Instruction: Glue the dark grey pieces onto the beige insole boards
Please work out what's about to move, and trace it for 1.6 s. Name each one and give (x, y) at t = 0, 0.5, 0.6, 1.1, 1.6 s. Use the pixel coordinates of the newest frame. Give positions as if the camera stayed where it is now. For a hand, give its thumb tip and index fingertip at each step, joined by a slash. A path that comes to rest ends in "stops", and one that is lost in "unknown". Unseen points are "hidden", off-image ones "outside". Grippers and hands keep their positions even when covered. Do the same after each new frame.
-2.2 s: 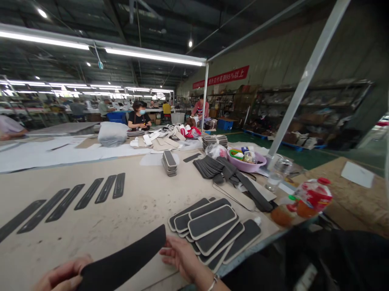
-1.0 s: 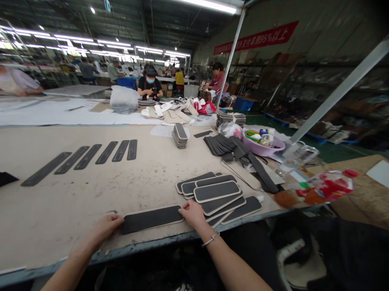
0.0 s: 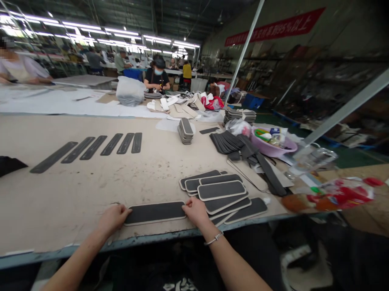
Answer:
beige insole board: (156, 213) (155, 214) (155, 214) (154, 215) (150, 218)
left hand: (131, 209)/(125, 219) (131, 210)/(126, 220) (131, 210)/(126, 221) (130, 213)/(126, 221) (170, 230)/(171, 208)

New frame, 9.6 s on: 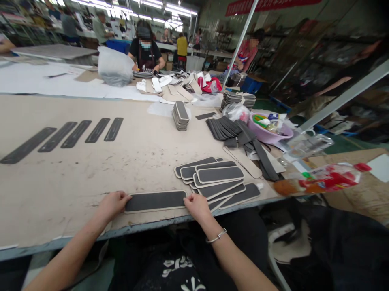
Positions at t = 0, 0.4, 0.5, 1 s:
left hand: (130, 197)/(126, 205) (130, 198)/(127, 205) (130, 198)/(127, 204) (157, 208)/(160, 194)

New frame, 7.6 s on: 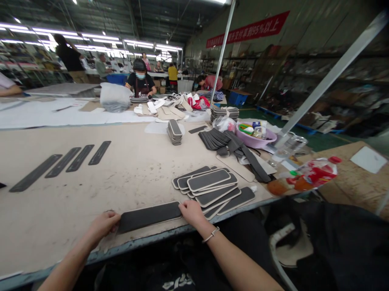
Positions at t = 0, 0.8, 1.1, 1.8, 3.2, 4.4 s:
beige insole board: (151, 224) (147, 217) (147, 216) (148, 212) (148, 216) (146, 212)
left hand: (121, 217)/(117, 224) (123, 220)/(120, 228) (121, 224)/(120, 227) (126, 219)/(121, 226) (123, 234)/(127, 232) (123, 232)/(125, 229)
right hand: (181, 205)/(181, 213) (181, 208)/(182, 214) (181, 208)/(182, 214) (181, 207)/(182, 212) (181, 208)/(183, 213) (154, 230)/(158, 206)

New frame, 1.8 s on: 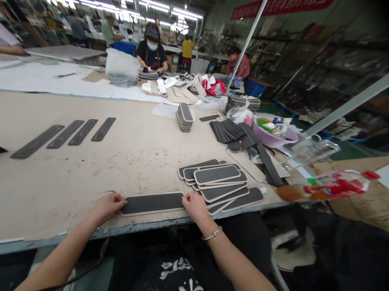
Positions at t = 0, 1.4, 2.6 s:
left hand: (127, 202)/(122, 208) (124, 217)/(128, 215) (124, 216)/(126, 211)
right hand: (185, 197)/(185, 203) (184, 199)/(185, 204) (155, 217)/(161, 194)

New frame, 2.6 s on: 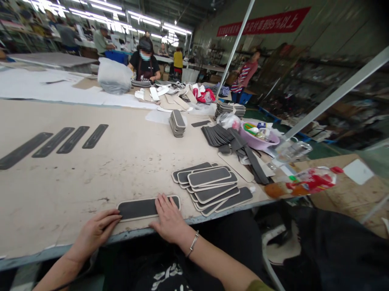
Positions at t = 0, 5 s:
dark grey strip: (148, 208) (189, 167)
beige insole board: (148, 208) (189, 167)

